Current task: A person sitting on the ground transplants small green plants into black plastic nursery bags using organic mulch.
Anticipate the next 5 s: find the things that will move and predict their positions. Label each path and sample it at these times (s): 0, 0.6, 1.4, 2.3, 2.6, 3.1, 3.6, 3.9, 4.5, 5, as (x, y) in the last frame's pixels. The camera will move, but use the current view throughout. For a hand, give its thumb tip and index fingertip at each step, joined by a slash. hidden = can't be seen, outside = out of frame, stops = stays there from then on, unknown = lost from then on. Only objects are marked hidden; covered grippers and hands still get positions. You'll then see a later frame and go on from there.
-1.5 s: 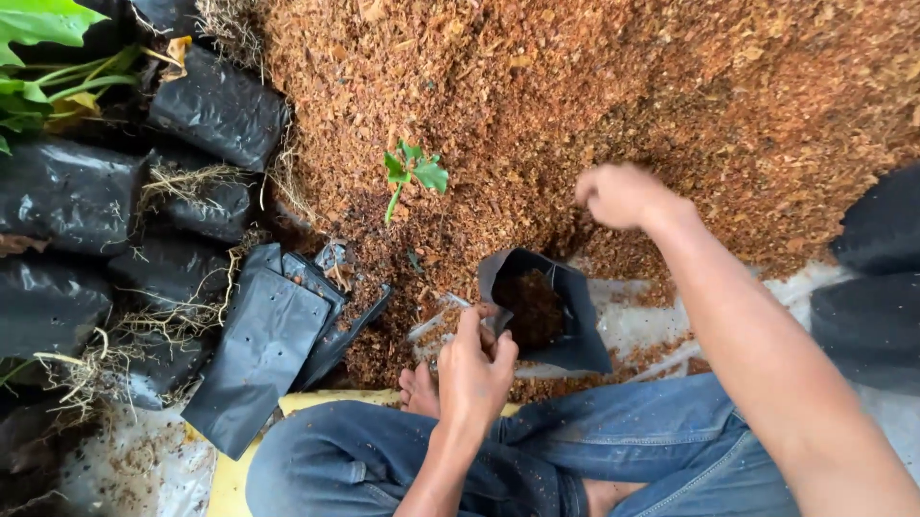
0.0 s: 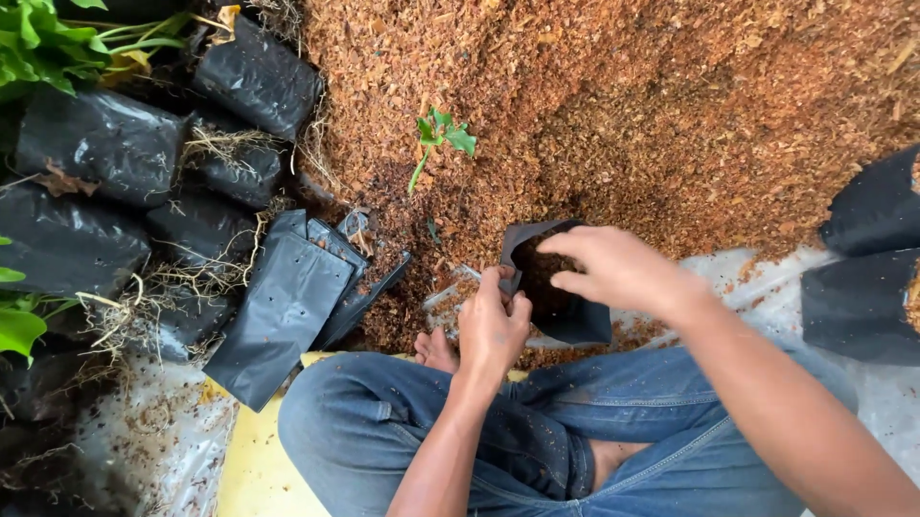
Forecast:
open black plastic nursery bag: (553, 287) (563, 280) (560, 278) (573, 275) (574, 277) (571, 279) (558, 283) (568, 283) (585, 295) (568, 297)
left hand: (517, 296)/(511, 274) (522, 297)/(515, 273) (526, 284)/(511, 279) (527, 283)/(518, 280) (524, 283)/(517, 278) (524, 286)/(516, 279) (524, 292)/(516, 272) (524, 294)/(516, 272) (527, 299)/(518, 273) (531, 308)/(518, 280)
right hand: (561, 271)/(548, 251) (623, 210)/(614, 186) (621, 237)/(633, 208) (647, 278)/(635, 281) (678, 189)/(685, 168) (609, 236)/(613, 210) (577, 279)/(566, 256) (604, 268)/(596, 249) (648, 295)/(658, 311) (586, 323)/(580, 312)

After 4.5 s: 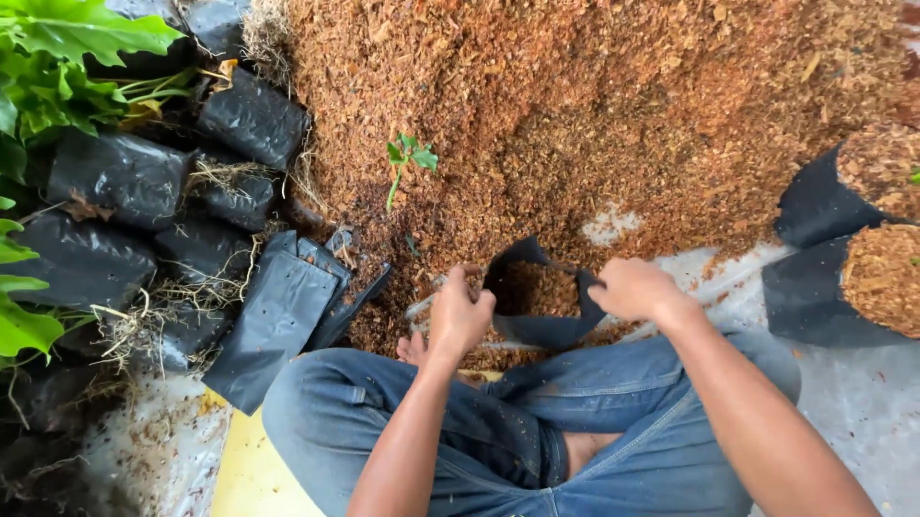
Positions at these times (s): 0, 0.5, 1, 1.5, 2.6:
right hand: (600, 291)/(613, 307) (545, 320)/(541, 312) (520, 324)/(515, 312) (527, 327)/(522, 314) (512, 331)/(510, 335)

